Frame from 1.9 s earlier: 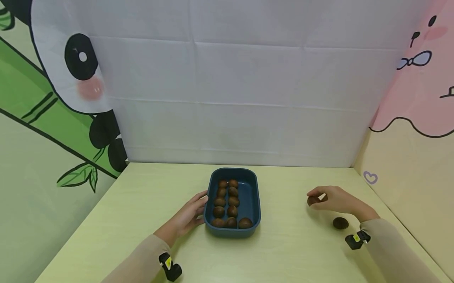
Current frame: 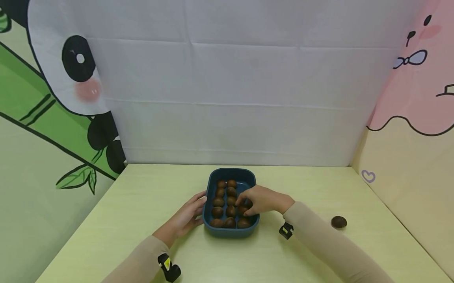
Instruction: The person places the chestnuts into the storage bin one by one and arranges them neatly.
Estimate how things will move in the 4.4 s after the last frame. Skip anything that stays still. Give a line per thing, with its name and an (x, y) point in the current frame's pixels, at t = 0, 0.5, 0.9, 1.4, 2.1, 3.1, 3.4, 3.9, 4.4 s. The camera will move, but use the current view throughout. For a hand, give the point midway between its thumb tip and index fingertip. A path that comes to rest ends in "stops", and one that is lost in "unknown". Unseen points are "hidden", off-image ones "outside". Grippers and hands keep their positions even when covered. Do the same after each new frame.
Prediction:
dark brown chestnut: (339, 222) (339, 222) (339, 222) (339, 222) (339, 222) (337, 222) (331, 219) (305, 206) (271, 193)
right hand: (235, 210) (235, 210) (235, 206) (253, 204) (308, 211) (324, 222) (318, 220) (292, 208) (260, 196)

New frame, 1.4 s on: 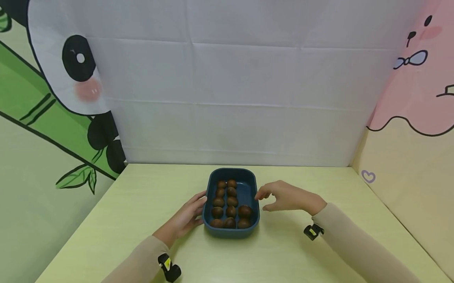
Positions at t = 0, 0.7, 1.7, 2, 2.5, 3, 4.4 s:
dark brown chestnut: (339, 222) (339, 222) (338, 222) (332, 219) (305, 206) (271, 193) (244, 197)
right hand: (254, 205) (308, 211) (325, 222) (318, 220) (292, 208) (260, 197) (236, 200)

